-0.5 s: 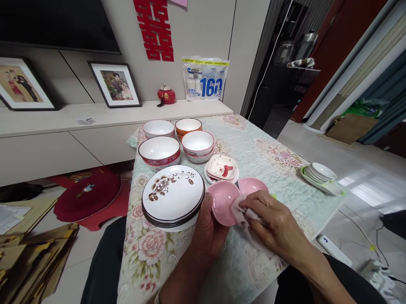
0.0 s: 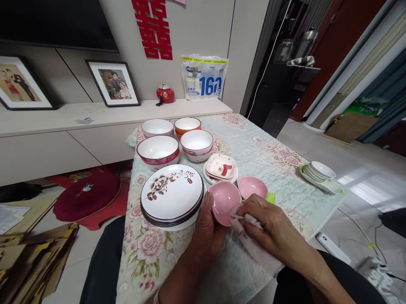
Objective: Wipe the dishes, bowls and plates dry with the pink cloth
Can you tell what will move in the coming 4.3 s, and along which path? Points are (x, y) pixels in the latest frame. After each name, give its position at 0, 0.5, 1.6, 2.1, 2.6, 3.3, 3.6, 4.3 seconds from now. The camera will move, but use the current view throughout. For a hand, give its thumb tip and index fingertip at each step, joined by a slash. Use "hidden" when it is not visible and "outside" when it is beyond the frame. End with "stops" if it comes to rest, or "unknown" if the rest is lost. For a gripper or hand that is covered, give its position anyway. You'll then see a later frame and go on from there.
pink radish-shaped bowl with green leaf handle: (225, 203) (235, 212) (229, 205) (231, 203) (234, 214) (243, 223) (244, 231) (239, 215)
pale pink cloth: (252, 236) (239, 213) (230, 230) (234, 230) (242, 220) (254, 198) (241, 216) (253, 191)
left hand: (211, 188)/(228, 188) (228, 196)/(239, 191) (222, 194)/(225, 195) (226, 194)/(231, 186) (224, 191)/(248, 198) (238, 204)/(251, 199) (241, 209)/(253, 207) (230, 197)/(243, 194)
right hand: (244, 215)/(240, 217) (235, 215)/(225, 204) (235, 234)/(224, 227) (227, 224)/(230, 224) (243, 222)/(231, 222) (253, 191)/(246, 186) (241, 207)/(229, 202) (250, 193)/(249, 184)

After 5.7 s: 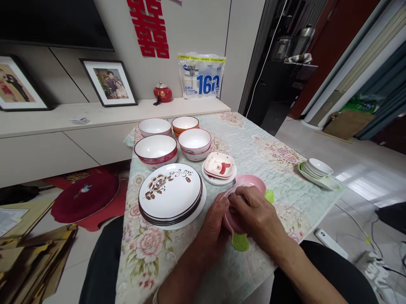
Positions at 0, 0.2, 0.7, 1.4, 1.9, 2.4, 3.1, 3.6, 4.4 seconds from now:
pink radish-shaped bowl with green leaf handle: (235, 216) (228, 209) (224, 205) (242, 207) (241, 206) (237, 211) (234, 208) (235, 215) (233, 233)
pale pink cloth: (237, 203) (235, 214) (236, 230) (276, 209) (258, 189) (230, 205) (236, 201) (227, 204) (250, 217)
left hand: (229, 196)/(241, 190) (231, 198)/(234, 187) (226, 193)/(229, 185) (230, 197)/(240, 191) (242, 208)/(237, 206) (237, 206)/(231, 208) (237, 208)/(236, 212) (237, 213)/(236, 218) (228, 248)/(223, 240)
right hand: (236, 205)/(226, 204) (231, 212)/(225, 217) (225, 231)/(224, 225) (262, 207)/(257, 195) (259, 189)/(247, 181) (234, 209)/(221, 199) (241, 198)/(230, 194) (234, 213)/(219, 208) (250, 203)/(238, 200)

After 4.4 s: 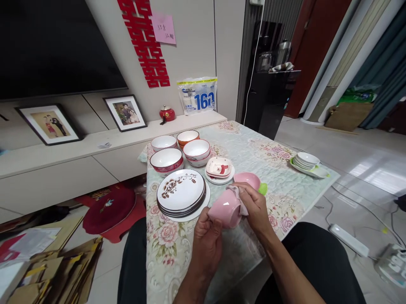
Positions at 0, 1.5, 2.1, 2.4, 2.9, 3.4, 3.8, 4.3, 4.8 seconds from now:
pink radish-shaped bowl with green leaf handle: (226, 209) (221, 206) (223, 208) (219, 210) (211, 202) (207, 201) (212, 203) (221, 212) (224, 208)
pale pink cloth: (240, 199) (236, 192) (240, 193) (231, 201) (230, 199) (226, 203) (231, 203) (233, 206) (231, 208)
left hand: (222, 218)/(220, 216) (223, 216)/(222, 215) (224, 221)/(223, 219) (225, 215)/(222, 210) (211, 205)/(208, 192) (209, 207)/(206, 193) (214, 209)/(211, 194) (227, 220)/(225, 212) (220, 221)/(220, 208)
right hand: (239, 189)/(230, 188) (230, 187)/(229, 188) (233, 186)/(233, 187) (228, 199)/(225, 198) (228, 197)/(225, 197) (227, 199)/(223, 202) (230, 198)/(226, 200) (231, 199)/(227, 202) unknown

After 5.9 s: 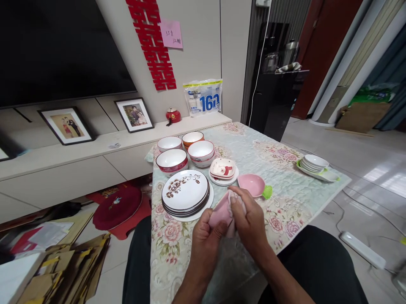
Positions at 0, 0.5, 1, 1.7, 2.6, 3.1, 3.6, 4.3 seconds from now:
pink radish-shaped bowl with green leaf handle: (223, 213) (222, 208) (211, 203) (211, 202) (219, 213) (220, 214) (224, 212) (216, 222)
pale pink cloth: (235, 207) (242, 210) (232, 200) (227, 214) (235, 215) (233, 218) (247, 211) (224, 230)
left hand: (228, 219)/(226, 215) (219, 216)/(217, 199) (211, 209)/(204, 193) (210, 208)/(206, 197) (223, 222)/(221, 206) (224, 223)/(221, 202) (219, 224)/(217, 204) (226, 221)/(219, 229)
right hand: (235, 198)/(229, 188) (239, 189)/(231, 185) (228, 206)/(224, 188) (226, 210)/(220, 212) (236, 201)/(229, 202) (232, 204)/(227, 205) (238, 190)/(235, 192) (226, 211)/(217, 206)

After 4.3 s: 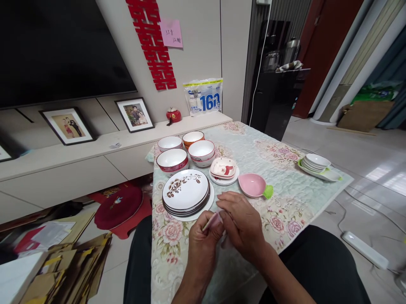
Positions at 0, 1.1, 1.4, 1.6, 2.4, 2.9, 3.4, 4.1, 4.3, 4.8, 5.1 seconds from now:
pink radish-shaped bowl with green leaf handle: (216, 222) (209, 204) (214, 209) (210, 205) (217, 212) (220, 214) (231, 217) (229, 211) (224, 215) (222, 216) (220, 220)
pale pink cloth: (225, 230) (220, 214) (227, 219) (219, 223) (242, 209) (243, 209) (250, 217) (245, 200) (240, 204) (229, 203) (221, 209)
left hand: (226, 221)/(219, 229) (204, 207)/(205, 197) (210, 212)/(211, 205) (207, 208)/(209, 204) (205, 215)/(202, 199) (212, 220)/(212, 213) (225, 237)/(235, 240) (226, 228)/(217, 199) (225, 225)/(220, 202) (228, 236)/(217, 200) (232, 240)/(218, 203)
right hand: (227, 211)/(217, 206) (223, 216)/(217, 202) (230, 210)/(223, 208) (224, 214)/(219, 215) (239, 193)/(237, 195) (242, 193)/(239, 195) (236, 199)/(232, 204) (237, 197)/(239, 203) (234, 198)/(235, 205) (235, 202)/(227, 186) (227, 205)/(222, 205)

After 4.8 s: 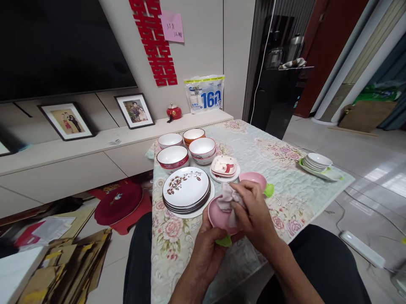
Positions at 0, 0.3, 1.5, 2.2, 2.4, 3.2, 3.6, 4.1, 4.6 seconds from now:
pink radish-shaped bowl with green leaf handle: (223, 215) (220, 218) (221, 214) (224, 222) (224, 221) (220, 221) (213, 219) (219, 221) (219, 225)
pale pink cloth: (230, 201) (222, 207) (219, 221) (219, 215) (224, 213) (223, 213) (219, 210) (222, 214) (227, 211)
left hand: (228, 234)/(218, 198) (233, 238)/(218, 201) (232, 244)/(217, 200) (237, 236)/(231, 210) (228, 232)/(219, 200) (231, 231)/(228, 208) (221, 229)/(212, 203) (226, 222)/(226, 210) (219, 228)/(215, 207)
right hand: (236, 200)/(228, 185) (228, 203)/(223, 204) (224, 223)/(221, 232) (222, 214)/(215, 206) (230, 202)/(223, 203) (233, 208)/(222, 206) (222, 203)/(223, 208) (228, 206)/(221, 205) (226, 207)/(220, 204)

